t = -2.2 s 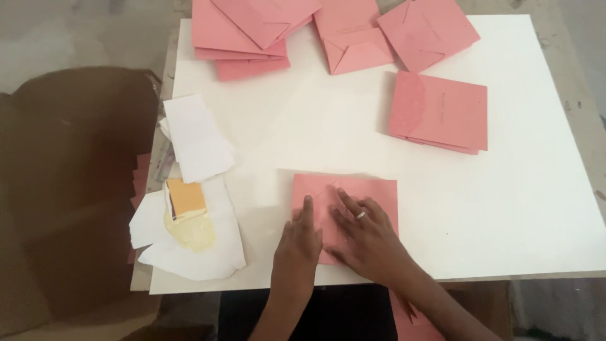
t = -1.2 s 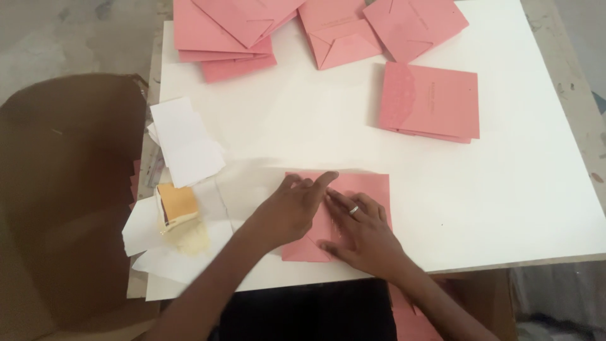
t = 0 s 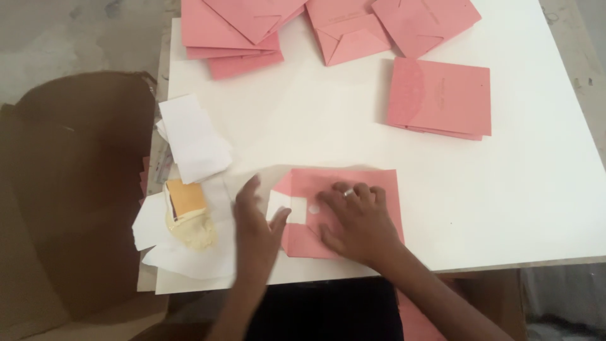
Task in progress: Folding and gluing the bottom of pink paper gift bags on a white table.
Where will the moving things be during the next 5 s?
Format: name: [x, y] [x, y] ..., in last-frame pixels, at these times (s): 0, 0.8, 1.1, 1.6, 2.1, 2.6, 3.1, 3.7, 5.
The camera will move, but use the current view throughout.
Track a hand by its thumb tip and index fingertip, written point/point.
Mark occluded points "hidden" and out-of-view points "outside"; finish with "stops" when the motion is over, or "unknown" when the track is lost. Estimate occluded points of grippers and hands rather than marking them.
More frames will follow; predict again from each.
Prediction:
left hand: [292, 217]/[271, 185] [220, 260]/[197, 236] [213, 260]/[196, 244] [209, 263]/[198, 247] [290, 194]/[297, 174] [280, 196]/[290, 181] [259, 209]/[274, 198] [255, 202]/[274, 198] [234, 241]/[246, 219]
right hand: [321, 230]/[322, 195] [313, 221]/[307, 185] stops

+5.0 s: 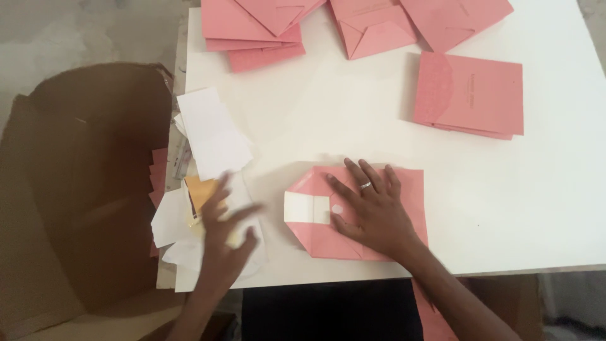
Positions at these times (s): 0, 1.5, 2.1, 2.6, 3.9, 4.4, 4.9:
left hand: [254, 235]/[267, 213] [302, 266]/[306, 242] [295, 254]/[299, 229] [314, 230]/[309, 211] [287, 230]/[285, 197] [282, 237]/[285, 212] [301, 203]/[304, 180]

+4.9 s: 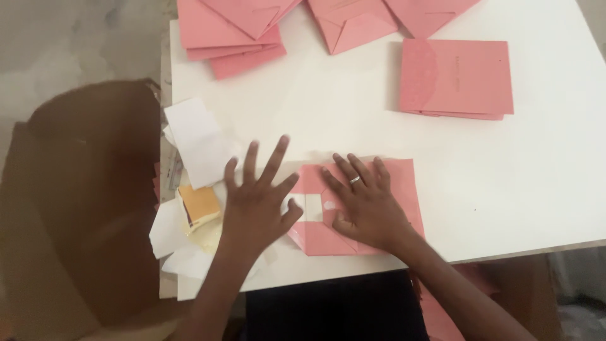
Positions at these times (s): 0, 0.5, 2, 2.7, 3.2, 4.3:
pink paper gift bag: [361, 208] [361, 207] [360, 211] [360, 211] [355, 214] [305, 201]
stack of pink paper gift bags: [456, 78] [456, 78] [456, 78] [456, 78] [456, 78] [376, 221]
left hand: [291, 203]/[293, 179] [260, 208]/[235, 176] [323, 201]/[275, 166] [326, 220]/[291, 194] [318, 218]/[306, 183] [338, 216]/[286, 198]
right hand: [335, 214]/[323, 169] [335, 214]/[325, 167] [334, 207]/[336, 193] [327, 215]/[317, 178] [337, 205]/[337, 161] [356, 169]/[345, 159]

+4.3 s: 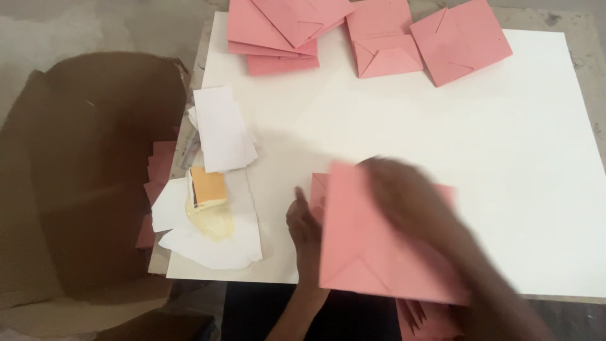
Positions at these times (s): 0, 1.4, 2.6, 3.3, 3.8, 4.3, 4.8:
stack of pink paper gift bags: [390, 233] [360, 228] [362, 223] stops
left hand: [348, 225]/[309, 196] [319, 263]/[310, 213] [331, 263]/[323, 200] [370, 280]/[322, 201] [368, 276]/[318, 209] [327, 231]/[327, 190] [333, 212]/[336, 178]
right hand: [378, 182]/[368, 171] [331, 197]/[368, 177] [333, 197]/[344, 180] [340, 195]/[340, 171] [337, 195]/[347, 179] [345, 192]/[342, 169] [349, 185]/[343, 165]

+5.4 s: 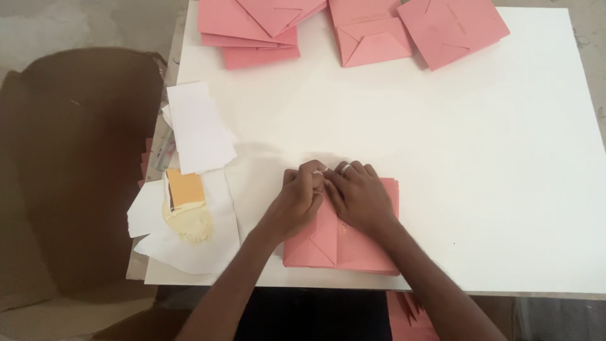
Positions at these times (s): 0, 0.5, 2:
left hand: [318, 192]/[322, 167] [319, 193]/[316, 185] [312, 202]/[314, 174]

